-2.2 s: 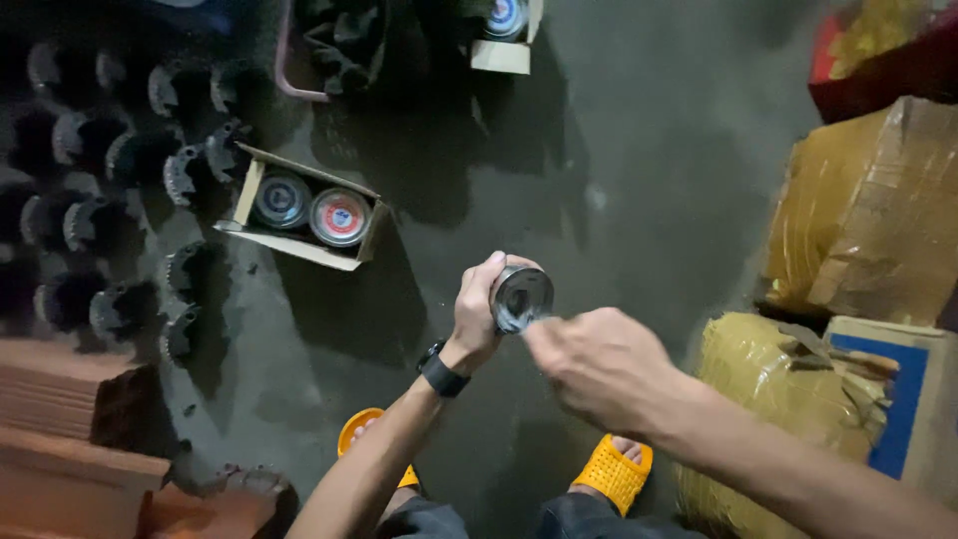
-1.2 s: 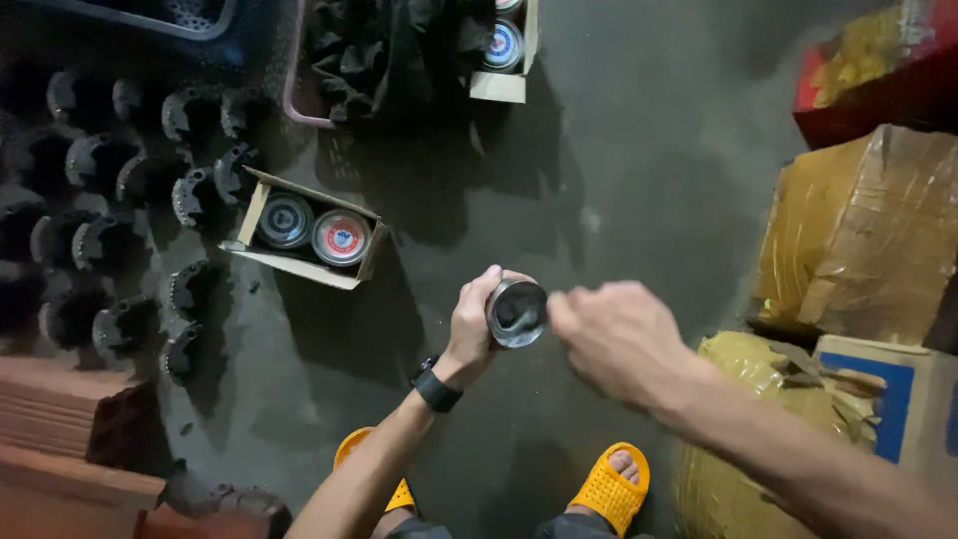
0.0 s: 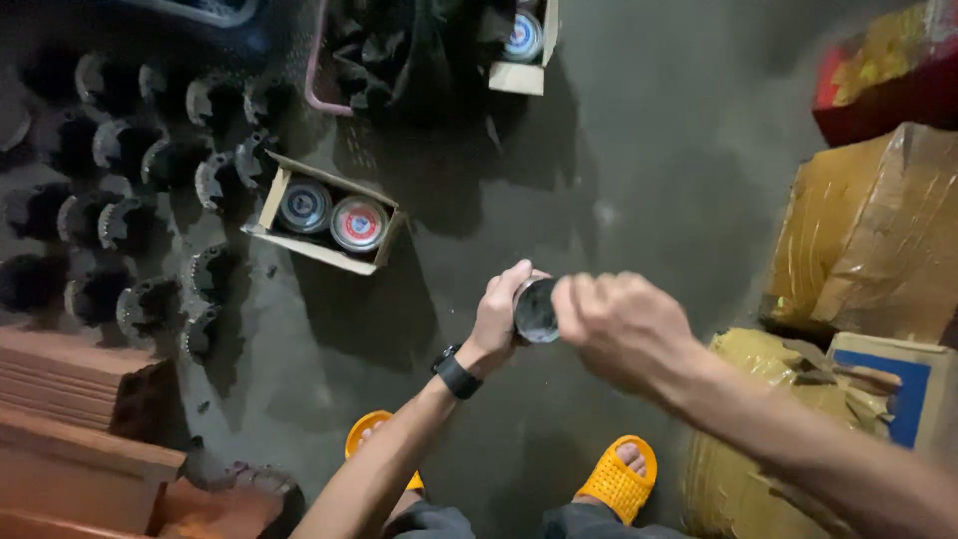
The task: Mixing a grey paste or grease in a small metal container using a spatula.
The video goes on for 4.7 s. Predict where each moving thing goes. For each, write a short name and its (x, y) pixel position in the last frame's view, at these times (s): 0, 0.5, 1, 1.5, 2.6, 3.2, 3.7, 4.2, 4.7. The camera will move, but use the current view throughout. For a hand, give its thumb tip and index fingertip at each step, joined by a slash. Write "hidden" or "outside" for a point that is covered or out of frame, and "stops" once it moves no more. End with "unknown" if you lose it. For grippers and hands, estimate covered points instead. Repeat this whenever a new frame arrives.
small metal cup of grey paste: (537, 308) (528, 292) (531, 300) (528, 297) (522, 305) (521, 308) (524, 317) (526, 318) (517, 310)
narrow metal spatula with dark handle: hidden (568, 280) (558, 283) (549, 279) (535, 325) (555, 314) (552, 324) (549, 347) (549, 320)
left hand: (519, 262)/(554, 289) (495, 279)/(524, 257) (504, 271)/(539, 272) (498, 268)/(531, 260) (499, 270)/(537, 281) (492, 288)/(525, 272) (501, 272)/(536, 307) (500, 290)/(532, 287) (487, 276)/(533, 287)
right hand: (585, 313)/(588, 309) (570, 296)/(573, 295) (582, 309)/(592, 305) (555, 306)/(574, 301) (568, 343)/(570, 328) (562, 320)/(560, 332) (590, 341)/(589, 324) (561, 345)/(559, 351) (573, 343)/(566, 326)

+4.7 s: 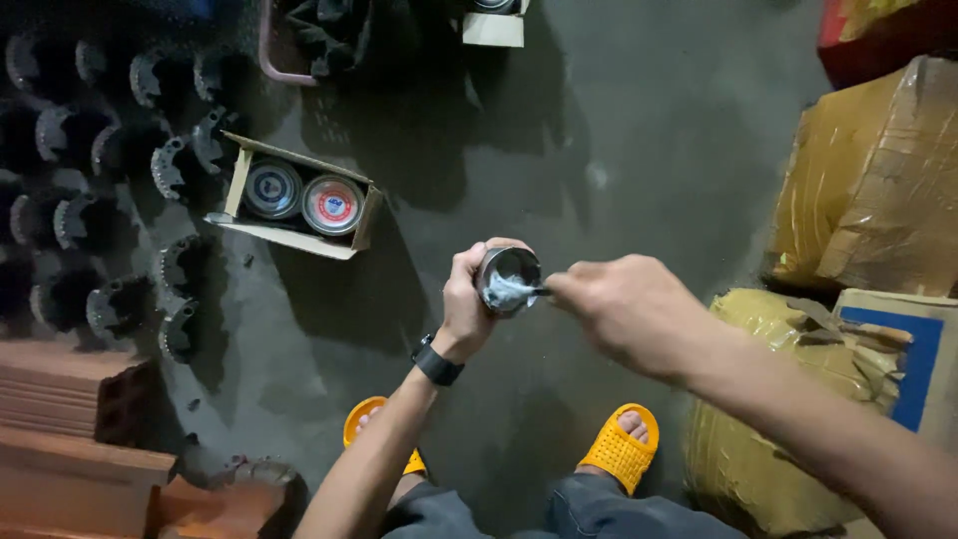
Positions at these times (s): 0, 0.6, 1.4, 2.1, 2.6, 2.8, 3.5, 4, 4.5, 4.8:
small metal cup of grey paste: (509, 280) (511, 275) (530, 282) (530, 285) (524, 284) stops
narrow metal spatula with dark handle: (542, 290) (547, 281) (552, 266) (544, 265) (533, 303) (552, 274) (543, 289) (552, 256) (525, 307) (532, 303)
left hand: (476, 245)/(525, 255) (472, 242)/(532, 247) (497, 240)/(548, 257) (498, 244)/(544, 262) (492, 242)/(539, 261) (491, 237)/(535, 254) (492, 225)/(540, 247) (497, 237)/(540, 256) stops
right hand: (568, 314)/(560, 296) (588, 302)/(574, 281) (567, 287)/(580, 287) (555, 288)/(573, 294) (542, 320)/(562, 323) (557, 301)/(572, 305) (552, 308)/(573, 315) (556, 276)/(573, 278) (562, 320)/(562, 318) (570, 327)/(566, 315)

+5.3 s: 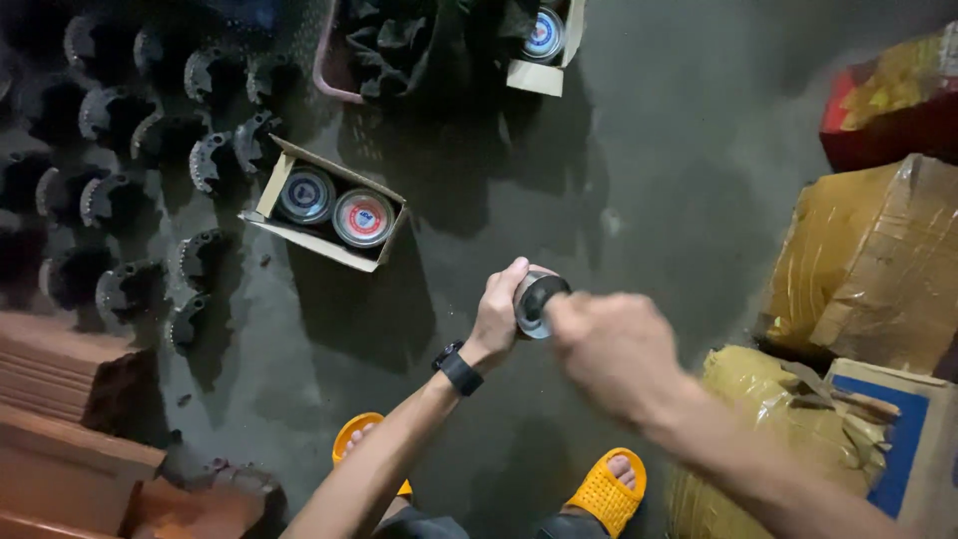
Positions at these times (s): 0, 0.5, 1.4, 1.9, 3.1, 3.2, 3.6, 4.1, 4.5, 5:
small metal cup of grey paste: (540, 304) (548, 309) (526, 308) (537, 314) (538, 311) (532, 312) (534, 306) (533, 311) (527, 320) (522, 311)
narrow metal spatula with dark handle: (563, 314) (577, 299) (544, 290) (568, 302) (565, 295) (562, 305) (551, 336) (542, 322) (541, 347) (535, 327)
left hand: (518, 258)/(556, 284) (524, 267)/(563, 294) (499, 277)/(537, 280) (516, 282)/(541, 286) (508, 277)/(540, 278) (512, 271)/(550, 287) (509, 276)/(542, 273) (510, 284)/(546, 289) (505, 300)/(533, 288) (501, 277)/(539, 288)
right hand: (570, 334)/(577, 335) (585, 332)/(585, 320) (553, 322)/(564, 321) (583, 324)/(595, 323) (578, 316)/(585, 312) (570, 335)/(575, 326) (562, 334)/(568, 348) (570, 346)/(572, 333) (555, 348)/(555, 361) (558, 355)/(563, 349)

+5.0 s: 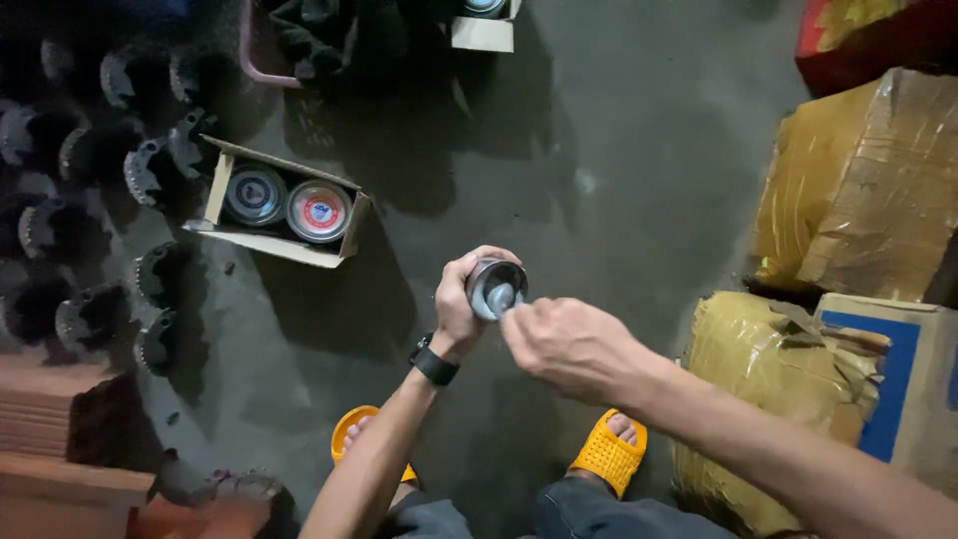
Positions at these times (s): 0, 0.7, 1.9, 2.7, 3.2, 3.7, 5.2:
narrow metal spatula with dark handle: (509, 305) (536, 279) (504, 285) (509, 303) (536, 282) (525, 277) (537, 301)
left hand: (471, 256)/(512, 263) (471, 271)/(505, 250) (467, 255)/(507, 259) (473, 254)/(513, 254) (474, 252)/(516, 258) (483, 251)/(526, 258) (444, 240)/(495, 271)
right hand: (535, 332)/(540, 325) (539, 296)/(543, 306) (536, 304)/(538, 290) (523, 318)/(541, 321) (536, 306)/(554, 310) (530, 299)/(548, 303) (561, 324)/(549, 294)

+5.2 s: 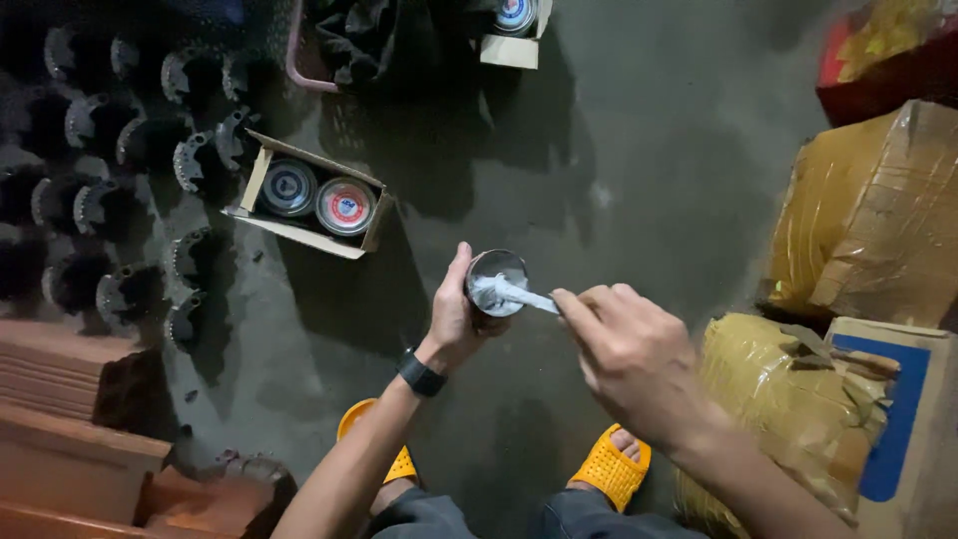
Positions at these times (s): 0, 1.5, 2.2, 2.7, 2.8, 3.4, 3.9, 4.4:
small metal cup of grey paste: (497, 283) (507, 303) (513, 307) (513, 300) (510, 299) (523, 316) (501, 308) (518, 319)
narrow metal spatula with dark handle: (548, 304) (575, 311) (566, 316) (561, 311) (555, 320) (561, 326) (584, 312) (582, 313)
left hand: (461, 244)/(507, 277) (481, 263)/(511, 305) (488, 269)/(530, 297) (493, 272)/(546, 290) (490, 273)/(541, 288) (502, 273)/(551, 303) (475, 271)/(525, 292) (491, 291)/(534, 290)
right hand: (570, 328)/(560, 298) (587, 325)/(586, 313) (614, 334)/(579, 311) (587, 331)/(578, 307) (576, 340)/(568, 316) (572, 338)/(563, 318) (599, 331)/(592, 313) (605, 327)/(592, 321)

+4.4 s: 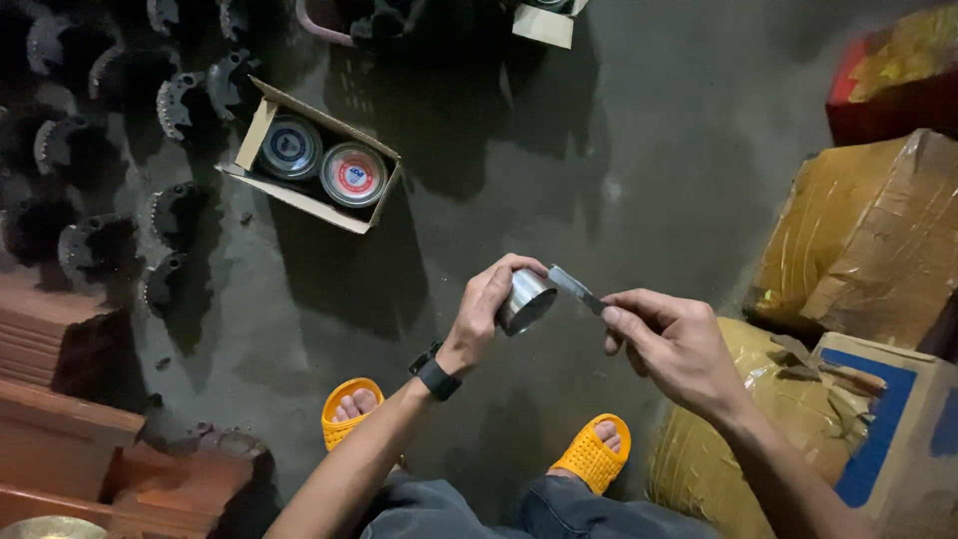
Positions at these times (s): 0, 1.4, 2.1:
small metal cup of grey paste: (525, 299) (518, 298) (468, 240)
narrow metal spatula with dark handle: (590, 299) (586, 328) (529, 259)
left hand: (502, 268)/(543, 272) (491, 269)/(535, 270) (469, 259)/(453, 198)
right hand: (613, 316)/(599, 308) (600, 347)/(596, 323) (544, 275)/(541, 264)

